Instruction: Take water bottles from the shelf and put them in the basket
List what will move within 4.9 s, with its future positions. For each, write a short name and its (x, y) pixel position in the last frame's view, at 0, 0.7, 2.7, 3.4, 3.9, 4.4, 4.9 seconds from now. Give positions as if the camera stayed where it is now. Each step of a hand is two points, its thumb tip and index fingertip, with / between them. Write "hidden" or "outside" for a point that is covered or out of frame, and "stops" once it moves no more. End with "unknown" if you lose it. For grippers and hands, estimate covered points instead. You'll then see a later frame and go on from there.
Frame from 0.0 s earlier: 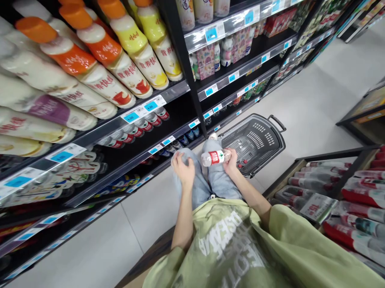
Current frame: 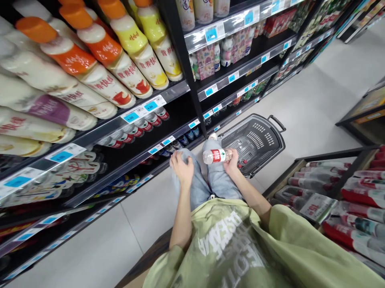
small water bottle with red cap and red-white label: (216, 156) (247, 157) hidden hidden hidden hidden hidden
left hand: (187, 158)/(184, 152) (190, 148)/(187, 148) (192, 148)/(192, 148) (190, 150)/(189, 150) stops
right hand: (230, 147)/(229, 152) (256, 152)/(256, 158) unknown

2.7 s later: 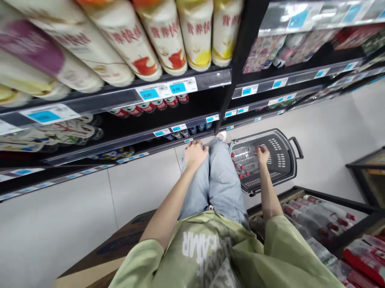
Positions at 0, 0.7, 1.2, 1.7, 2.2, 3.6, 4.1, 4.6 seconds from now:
left hand: (204, 146)/(202, 146) (201, 148)/(199, 146) (202, 150)/(201, 148) (201, 150)/(200, 148) (203, 151)/(201, 149) (184, 94)/(187, 85) unknown

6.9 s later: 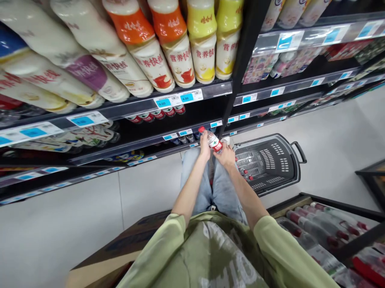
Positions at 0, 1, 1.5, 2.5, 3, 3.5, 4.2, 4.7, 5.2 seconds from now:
left hand: (205, 127)/(207, 135) (215, 132)/(210, 134) (219, 133)/(214, 135) (218, 135)/(212, 134) (215, 132)/(213, 133) stops
right hand: (214, 151)/(220, 146) (214, 149)/(220, 144) (212, 149)/(218, 144) (215, 147)/(219, 139) (214, 148)/(221, 139) (214, 149)/(220, 138) stops

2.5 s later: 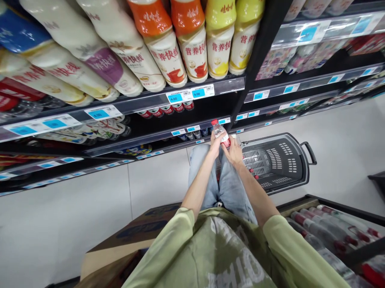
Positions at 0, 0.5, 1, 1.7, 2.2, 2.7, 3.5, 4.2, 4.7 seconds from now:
small water bottle with red cap and red-white label: (222, 135) (224, 136) (223, 136) (224, 139) (221, 139) (222, 138) (223, 140) (227, 149) (233, 157)
left hand: (226, 132)/(220, 131) (224, 129)/(222, 130) (224, 129)/(221, 130) (224, 129)/(222, 130) (223, 129)/(221, 130) (225, 130)/(222, 131) (225, 131)/(223, 130) (229, 133)/(228, 137) (238, 154)/(245, 142)
right hand: (223, 144)/(227, 136) (221, 145)/(228, 136) (221, 146)/(228, 135) (221, 151)/(227, 137) (217, 154)/(224, 137) (216, 152)/(225, 135) (218, 154)/(224, 140) (231, 158)/(227, 155) unknown

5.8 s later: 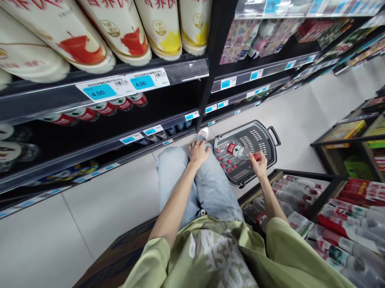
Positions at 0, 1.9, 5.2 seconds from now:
small water bottle with red cap and red-white label: (238, 152) (224, 160) hidden
right hand: (248, 152)/(253, 157) (219, 158)/(221, 159) (196, 149)/(199, 144)

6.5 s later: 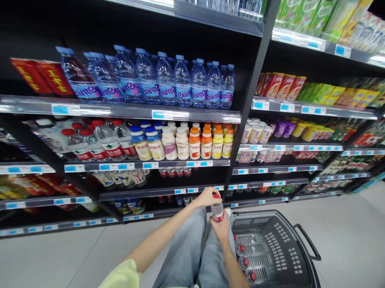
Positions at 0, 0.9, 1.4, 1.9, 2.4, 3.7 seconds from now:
left hand: (220, 201)/(220, 200) (210, 193)/(210, 191) (211, 193)/(212, 190) (211, 193)/(212, 190) (212, 193)/(211, 190) (215, 193)/(213, 191)
right hand: (212, 216)/(218, 210) (206, 222)/(213, 215) (207, 222)/(215, 216) (208, 220)/(215, 217) (208, 220)/(215, 217) (210, 215)/(216, 212)

